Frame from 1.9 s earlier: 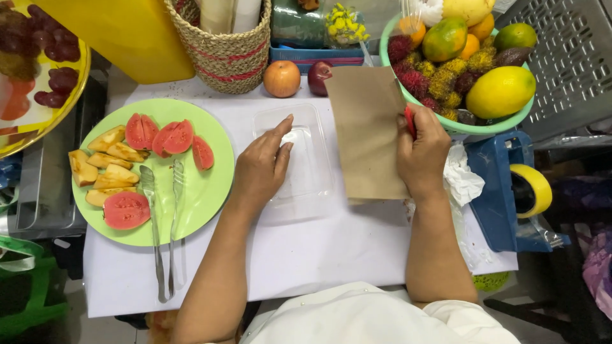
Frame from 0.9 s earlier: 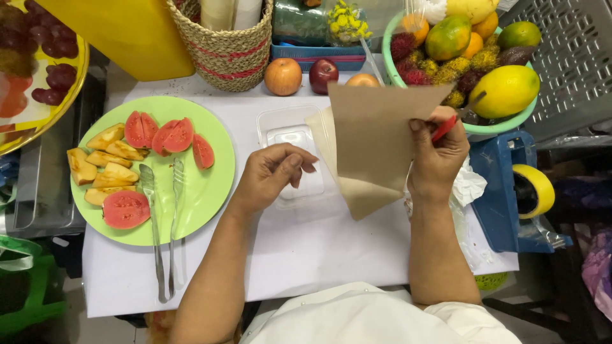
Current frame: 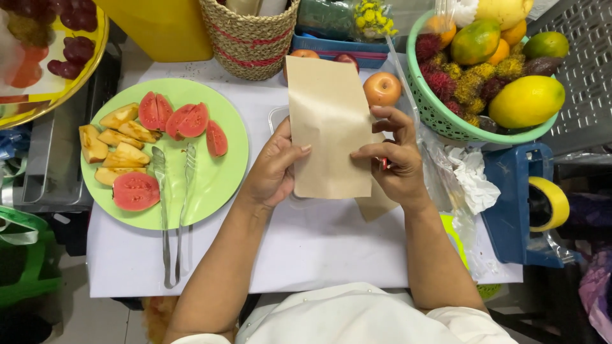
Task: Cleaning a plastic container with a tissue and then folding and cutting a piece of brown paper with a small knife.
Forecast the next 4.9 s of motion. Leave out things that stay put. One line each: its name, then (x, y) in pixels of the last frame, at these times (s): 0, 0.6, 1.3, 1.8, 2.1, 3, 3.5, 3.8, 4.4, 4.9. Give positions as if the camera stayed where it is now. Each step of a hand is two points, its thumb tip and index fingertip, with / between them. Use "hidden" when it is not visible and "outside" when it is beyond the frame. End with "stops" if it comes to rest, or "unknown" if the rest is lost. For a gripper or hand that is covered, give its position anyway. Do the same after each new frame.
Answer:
brown paper sheet: (329, 129) (321, 107) (329, 114) (328, 111) (325, 108) (334, 122) (334, 122) (331, 118) (311, 95) (320, 105)
small red-handled knife: (382, 162) (406, 145) (401, 141) (400, 141) (396, 140) (402, 139) (400, 135) (400, 127) (381, 114) (391, 110)
left hand: (308, 145)/(313, 116) (316, 141)/(324, 127) (323, 147)/(325, 133) (315, 137)/(322, 130) (308, 138)/(316, 134) (322, 145)/(328, 141) (322, 142)/(330, 139) (321, 142)/(328, 138) (296, 125)/(304, 119) (316, 136)/(318, 125)
right hand: (367, 148)/(354, 153) (370, 140)/(370, 141) (368, 137)/(378, 137) (367, 134)/(379, 122) (365, 137)/(371, 118) (372, 132)/(373, 131) (368, 128)/(370, 129) (368, 123)/(369, 121) (349, 115)/(354, 106) (355, 112)/(364, 107)

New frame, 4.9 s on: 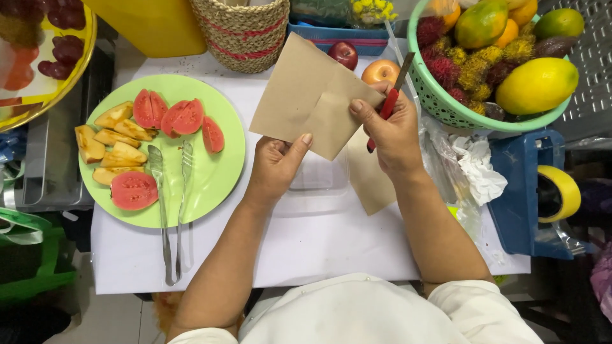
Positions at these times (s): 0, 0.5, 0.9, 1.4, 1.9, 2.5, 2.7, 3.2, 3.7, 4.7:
brown paper sheet: (316, 97) (338, 111) (345, 138) (338, 130) (336, 127) (341, 129) (347, 136) (359, 144) (348, 117) (341, 123)
small red-handled knife: (390, 101) (417, 96) (398, 110) (402, 105) (410, 97) (413, 96) (416, 95) (417, 92) (410, 97) (421, 90)
left hand: (311, 131)/(313, 119) (240, 117)/(296, 88) (343, 114)/(341, 83) (324, 102)/(327, 107) (325, 103)/(324, 110) (327, 108)/(327, 111) (337, 115)/(336, 118) (343, 124)/(346, 126) (331, 96)/(328, 106) (330, 98)/(325, 103)
right hand: (352, 104)/(362, 98) (378, 103)/(391, 96) (368, 121)/(385, 124) (365, 119)/(376, 102) (370, 113)/(379, 94) (374, 110)/(381, 91) (381, 98)/(386, 98) (387, 89)/(390, 103) (373, 108)/(386, 103) (381, 105)/(388, 100)

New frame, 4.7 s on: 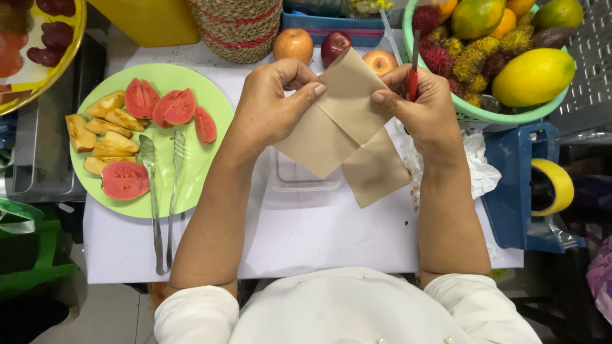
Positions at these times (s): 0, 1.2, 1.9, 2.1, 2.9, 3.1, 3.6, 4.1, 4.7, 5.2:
brown paper sheet: (333, 113) (343, 150) (322, 123) (322, 121) (363, 50) (342, 64) (274, 41) (261, 39) stops
small red-handled knife: (413, 79) (388, 98) (404, 92) (419, 86) (449, 75) (431, 84) (396, 83) (349, 113) (355, 105) (357, 103)
left hand: (321, 86)/(316, 92) (352, 103)/(349, 105) (319, 69)/(321, 79) (318, 71)/(318, 80) (326, 172)/(375, 81) (375, 125)/(375, 87) (289, 49)/(309, 42) (266, 45)/(290, 41) (268, 42)/(292, 37) (274, 44)/(297, 32)
right hand: (373, 94)/(380, 89) (353, 106)/(358, 106) (374, 97)/(375, 102) (375, 95)/(375, 93) (415, 61)/(414, 70) (401, 68)/(406, 75) (378, 88)/(373, 81) (347, 121)/(336, 124) (354, 114)/(340, 121) (355, 112)/(340, 118)

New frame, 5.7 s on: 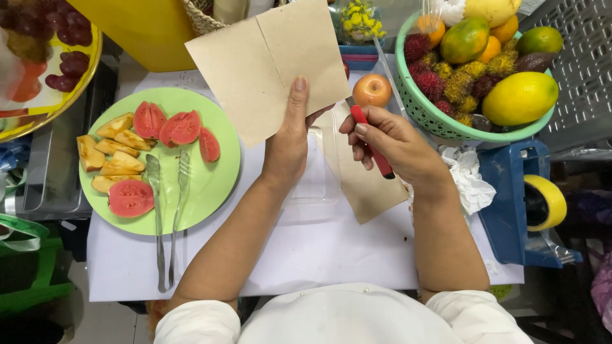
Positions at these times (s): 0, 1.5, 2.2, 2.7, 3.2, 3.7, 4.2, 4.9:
brown paper sheet: (271, 69) (292, 72) (292, 75) (291, 72) (286, 71) (290, 71) (297, 73) (321, 79)
small red-handled knife: (361, 118) (363, 114) (363, 109) (363, 109) (367, 111) (371, 105) (377, 105) (380, 101)
left hand: (305, 87)/(305, 66) (313, 86)/(312, 66) (313, 85)/(314, 64) (300, 84)/(294, 58) (295, 81)/(291, 59) (301, 81)/(295, 57) (304, 81)/(301, 59) (322, 87)/(317, 65)
right hand: (357, 128)/(344, 129) (362, 122)/(350, 128) (369, 121)/(356, 92) (368, 120)/(353, 105) (374, 120)/(358, 120) (377, 117)/(363, 117) (382, 115)/(369, 115) (383, 109)/(369, 109)

